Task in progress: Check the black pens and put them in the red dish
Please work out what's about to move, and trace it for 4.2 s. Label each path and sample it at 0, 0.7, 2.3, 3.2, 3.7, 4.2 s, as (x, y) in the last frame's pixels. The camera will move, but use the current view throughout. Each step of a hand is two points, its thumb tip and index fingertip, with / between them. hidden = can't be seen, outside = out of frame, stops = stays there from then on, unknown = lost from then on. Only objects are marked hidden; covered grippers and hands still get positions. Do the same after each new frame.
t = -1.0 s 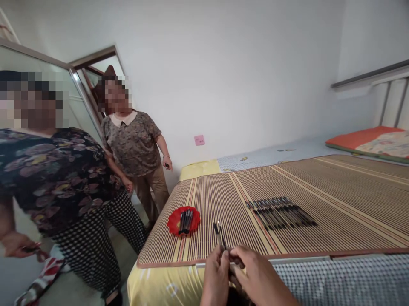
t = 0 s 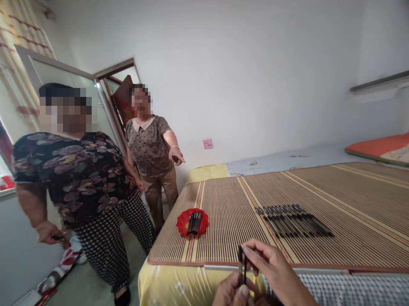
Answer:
thin black pen refill: (245, 266) (263, 230) (251, 222) (252, 222) (241, 228) hidden
right hand: (241, 243)/(241, 257) (278, 218)/(272, 217) (264, 203)/(257, 202) (267, 211)/(258, 208) (243, 217)/(239, 222) (236, 229)/(236, 237)

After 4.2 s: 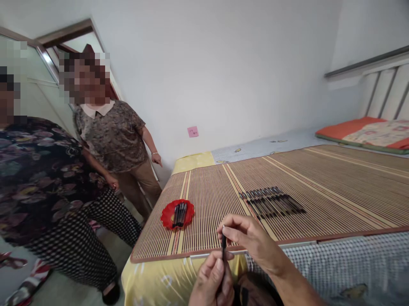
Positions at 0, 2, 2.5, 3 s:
black pen barrel: (224, 252) (234, 257) (221, 243) (213, 235)
right hand: (220, 227)/(220, 235) (236, 231)/(238, 243) (238, 223)/(235, 226) (233, 199)/(237, 198)

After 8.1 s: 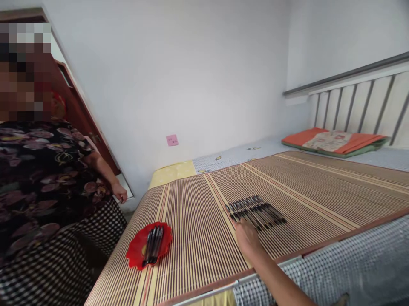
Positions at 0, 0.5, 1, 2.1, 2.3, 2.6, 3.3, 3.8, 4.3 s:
black pen barrel: (234, 223) (226, 229) (222, 233) (196, 260) (189, 274) (190, 287) (189, 266) (157, 260) outside
thin black pen refill: hidden hidden (228, 223) (207, 245) (205, 259) (207, 277) (203, 252) (184, 263) (214, 288)
right hand: (239, 224)/(237, 229) (236, 230)/(230, 228) (235, 229)/(232, 229) (208, 262)/(207, 254) (211, 254)/(205, 247) (208, 255)/(203, 255) (205, 224)/(194, 227) (179, 226)/(179, 235) (215, 254)/(214, 256)

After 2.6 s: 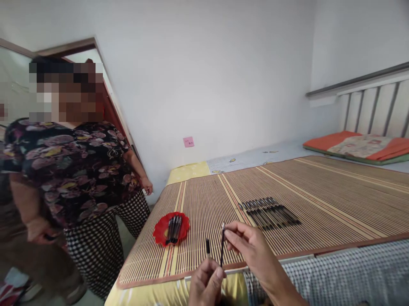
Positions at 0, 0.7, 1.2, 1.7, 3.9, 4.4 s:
black pen barrel: (208, 254) (208, 238) (184, 230) (200, 274) (227, 265) (230, 271)
thin black pen refill: (222, 246) (219, 227) (206, 230) (228, 256) (228, 247) hidden
left hand: (220, 266)/(221, 278) (220, 248)/(219, 255) (179, 228)/(187, 235) (198, 273)/(203, 262) unknown
right hand: (224, 228)/(219, 230) (223, 204)/(213, 208) (202, 205)/(201, 213) (229, 232)/(227, 235) (226, 241)/(224, 247) (226, 248)/(225, 257)

